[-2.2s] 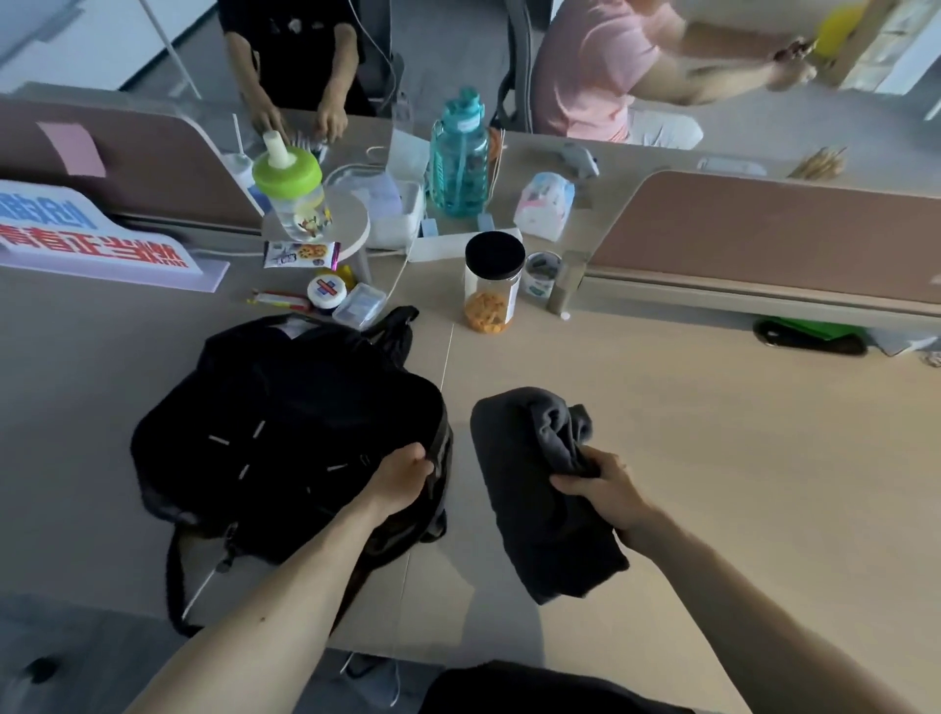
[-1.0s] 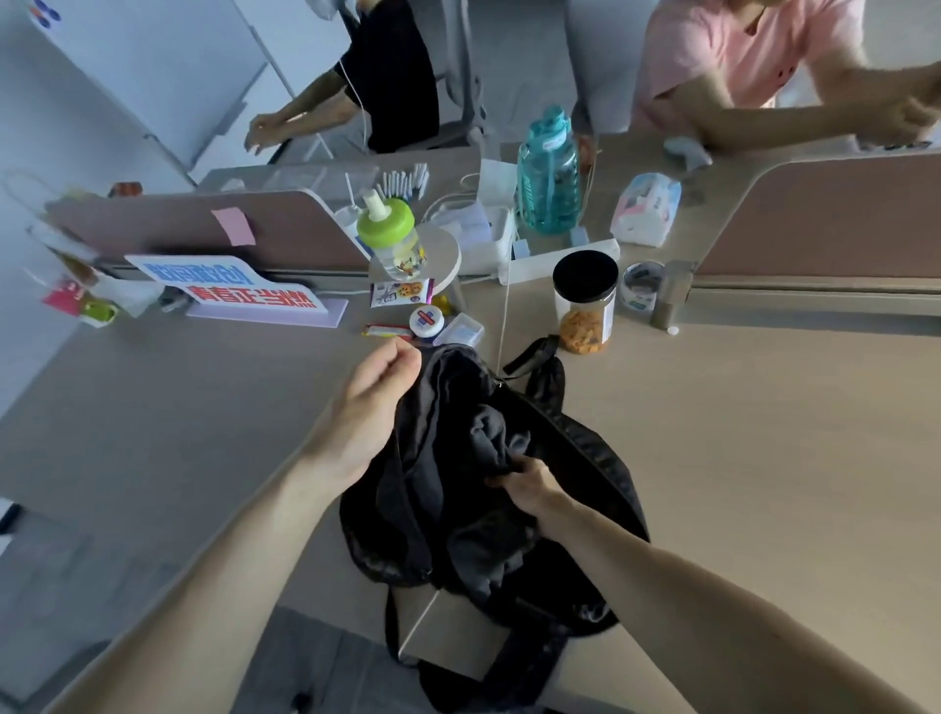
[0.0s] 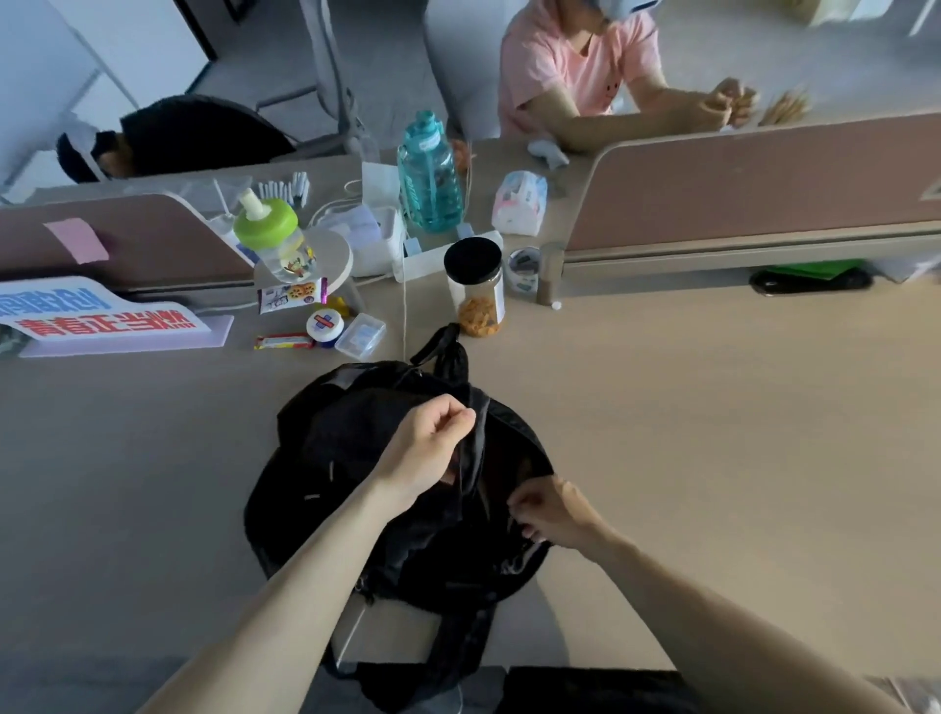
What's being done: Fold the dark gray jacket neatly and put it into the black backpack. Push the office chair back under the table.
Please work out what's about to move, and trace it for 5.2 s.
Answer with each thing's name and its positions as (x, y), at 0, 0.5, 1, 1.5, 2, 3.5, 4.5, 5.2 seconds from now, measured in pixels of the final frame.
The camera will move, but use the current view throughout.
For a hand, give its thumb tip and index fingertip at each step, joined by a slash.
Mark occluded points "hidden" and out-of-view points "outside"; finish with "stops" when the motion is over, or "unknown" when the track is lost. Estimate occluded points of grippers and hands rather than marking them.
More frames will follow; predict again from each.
black backpack: (390, 493) (449, 504) stops
left hand: (471, 412)/(459, 438) (538, 509)/(534, 514) (668, 516)/(659, 528) outside outside unknown
right hand: (524, 513)/(512, 517) (659, 549)/(648, 561) (794, 579)/(781, 599) outside unknown

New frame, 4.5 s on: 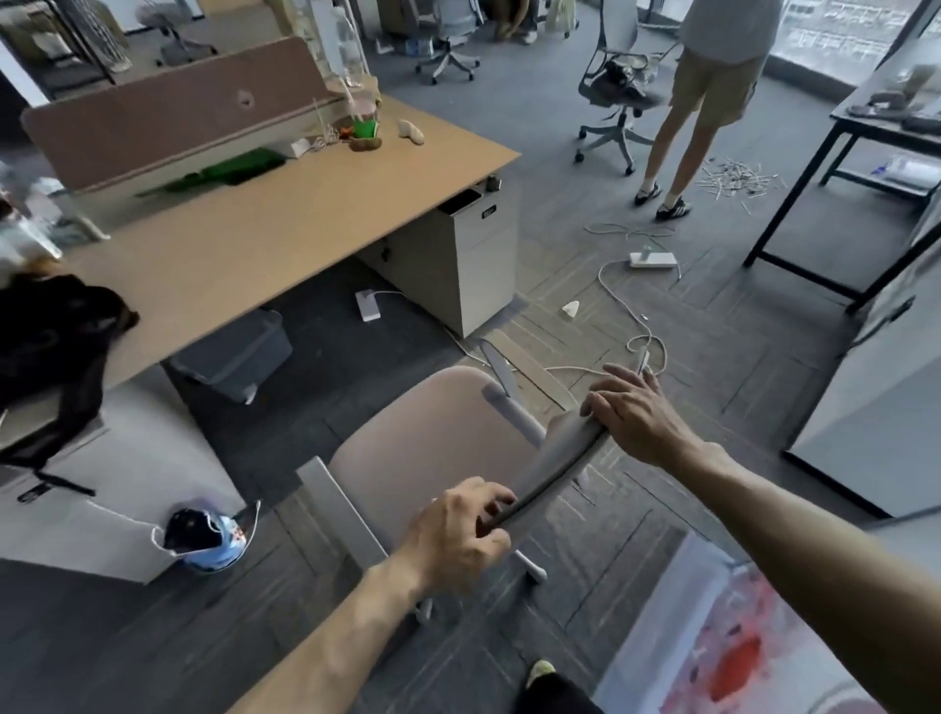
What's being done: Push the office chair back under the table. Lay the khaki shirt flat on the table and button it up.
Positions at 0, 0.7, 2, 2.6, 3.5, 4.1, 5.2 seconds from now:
gray mesh office chair: (470, 464) (406, 430) (345, 249) (340, 212) (348, 203) hidden hidden
left hand: (510, 530)/(517, 502) (384, 429)/(368, 451) (297, 224)/(294, 242) (282, 200)/(280, 216) (180, 262)/(188, 272) outside unknown
right hand: (592, 394)/(584, 422) (506, 372)/(528, 388) (383, 189)/(391, 201) (364, 165)/(373, 176) (247, 205)/(255, 212) outside outside

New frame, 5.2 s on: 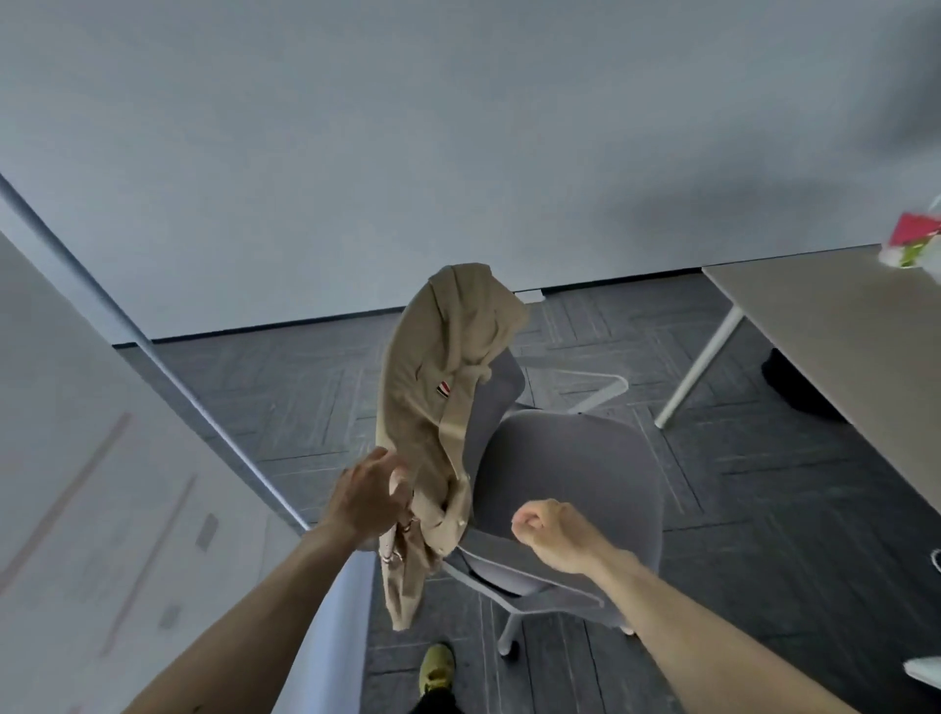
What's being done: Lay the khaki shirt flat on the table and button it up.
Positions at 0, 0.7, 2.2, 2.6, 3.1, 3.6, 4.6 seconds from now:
khaki shirt: (438, 405) (445, 402) (763, 270) outside outside outside outside
left hand: (403, 483)/(407, 478) (449, 352)/(473, 345) outside outside outside outside outside
right hand: (517, 523)/(512, 530) (441, 388)/(446, 397) outside outside outside outside outside

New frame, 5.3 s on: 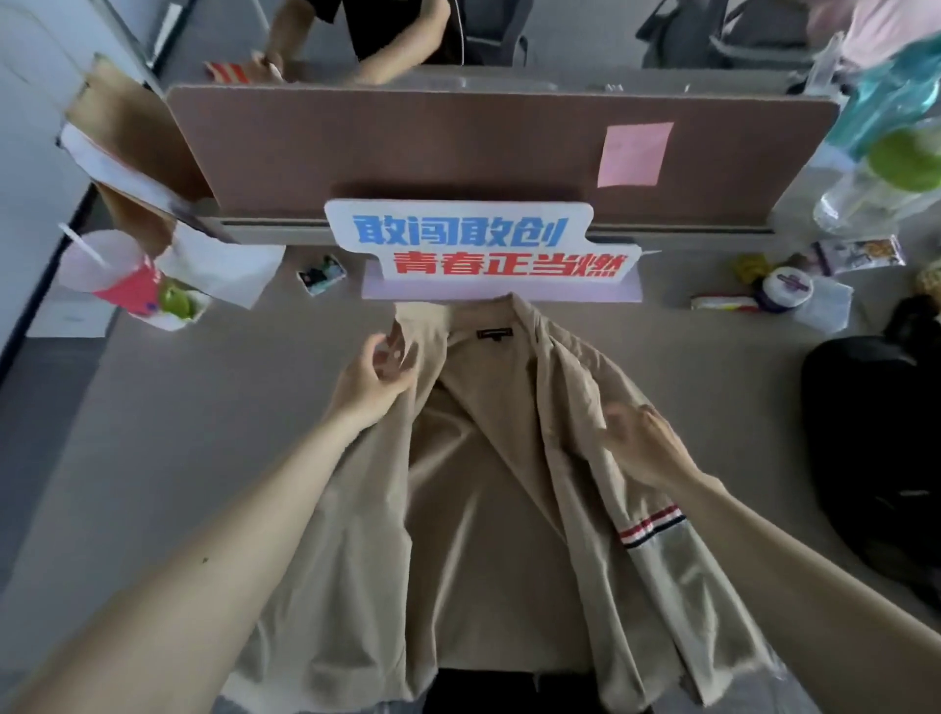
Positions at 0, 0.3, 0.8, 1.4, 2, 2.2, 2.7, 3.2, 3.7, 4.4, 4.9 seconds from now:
khaki shirt: (485, 508) (489, 513) (490, 541) (533, 547) (508, 502) (501, 500) (521, 504) (505, 479) (519, 465) (509, 449) (515, 453)
left hand: (417, 371)/(395, 345) (341, 475)/(322, 473) (272, 549)/(244, 594) (561, 645)/(544, 617) (390, 463)/(342, 434) (381, 464)/(373, 456) (331, 407)/(322, 395) (397, 389)/(370, 376) (480, 461)/(467, 465) (444, 344)/(438, 350) (444, 365)/(431, 371)
right hand: (603, 430)/(602, 428) (590, 526)/(606, 522) (583, 556)/(597, 580) (600, 604)/(619, 626) (638, 479)/(653, 485) (641, 464)/(652, 479) (719, 404)/(730, 396) (566, 443)/(574, 422) (617, 437)/(612, 435) (563, 339)/(559, 348) (549, 319)/(564, 319)

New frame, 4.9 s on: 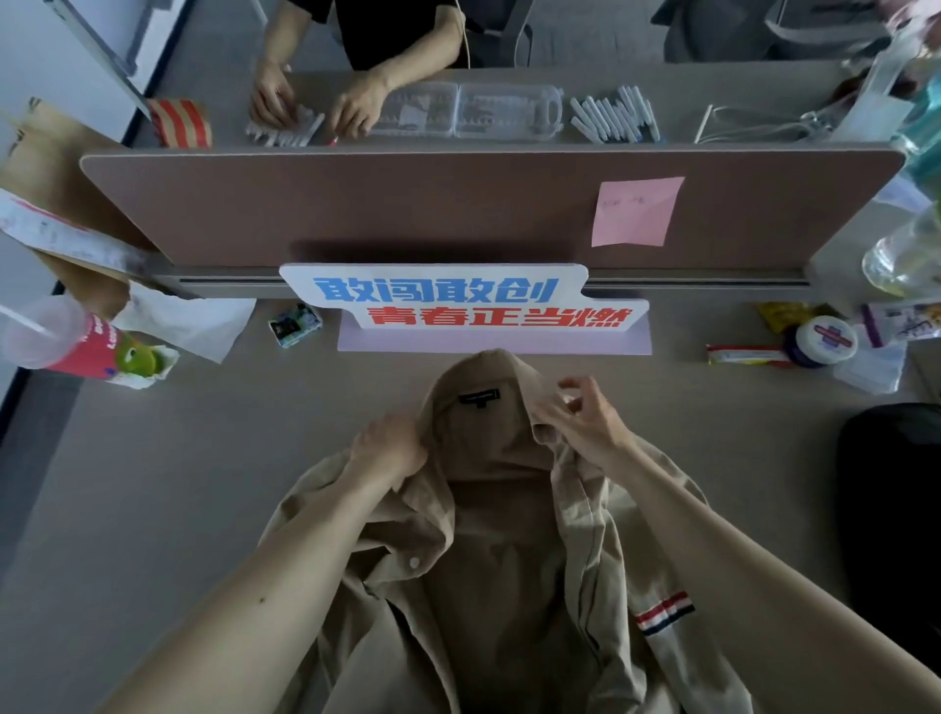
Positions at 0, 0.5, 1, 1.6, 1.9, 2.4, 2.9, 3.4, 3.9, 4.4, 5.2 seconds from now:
khaki shirt: (493, 552) (491, 551) (494, 586) (496, 595) (501, 557) (495, 533) (494, 537) (493, 539) (493, 541) stops
left hand: (420, 438)/(407, 441) (457, 404)/(450, 408) (429, 558)/(419, 518) (476, 486)/(474, 481) (479, 431)/(493, 404) (473, 370)/(469, 374) (493, 422)/(486, 404) (478, 418)/(491, 376) (492, 425)/(481, 432) (491, 386)/(485, 381) (509, 452)/(504, 455)
right hand: (533, 399)/(554, 392) (546, 386)/(558, 380) (567, 541)/(566, 527) (527, 495)/(553, 481) (542, 485)/(534, 448) (549, 457)/(554, 474) (563, 455)/(560, 463) (557, 436)/(551, 442) (543, 461)/(543, 473) (546, 471)/(542, 477) (539, 472)/(542, 488)

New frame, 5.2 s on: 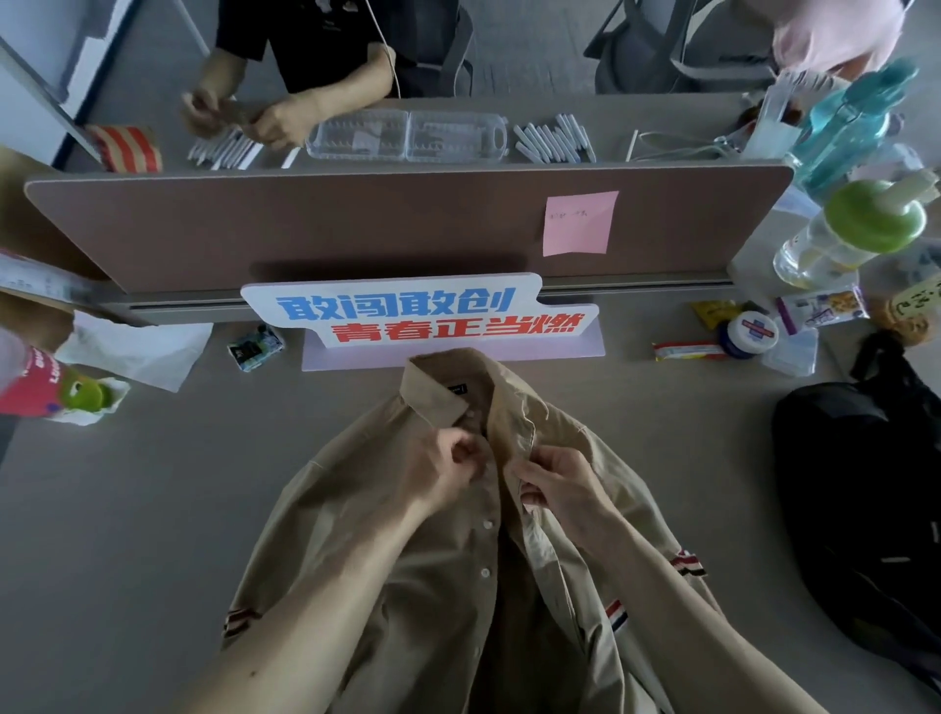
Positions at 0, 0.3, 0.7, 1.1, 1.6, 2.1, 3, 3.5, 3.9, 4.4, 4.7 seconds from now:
khaki shirt: (475, 548) (482, 580) (490, 611) (492, 620) (499, 630) (502, 631) (499, 628) (497, 627) (498, 621) (494, 610) (498, 612)
left hand: (481, 455)/(476, 458) (490, 494)/(490, 493) (508, 516)/(496, 515) (500, 522)/(505, 522) (509, 537)/(512, 534) (512, 535)/(507, 536) (498, 548)/(507, 537) (486, 547)/(502, 532) (493, 540)/(499, 514) (473, 533)/(500, 515) (481, 529)/(504, 512)
right hand: (511, 470)/(515, 485) (504, 492)/(514, 515) (517, 522)/(544, 544) (508, 521)/(517, 550) (513, 534)/(518, 559) (524, 539)/(510, 558) (513, 546)/(502, 559) (499, 541)/(493, 551) (499, 534)/(494, 548) (495, 526)/(494, 528) (499, 523)/(499, 530)

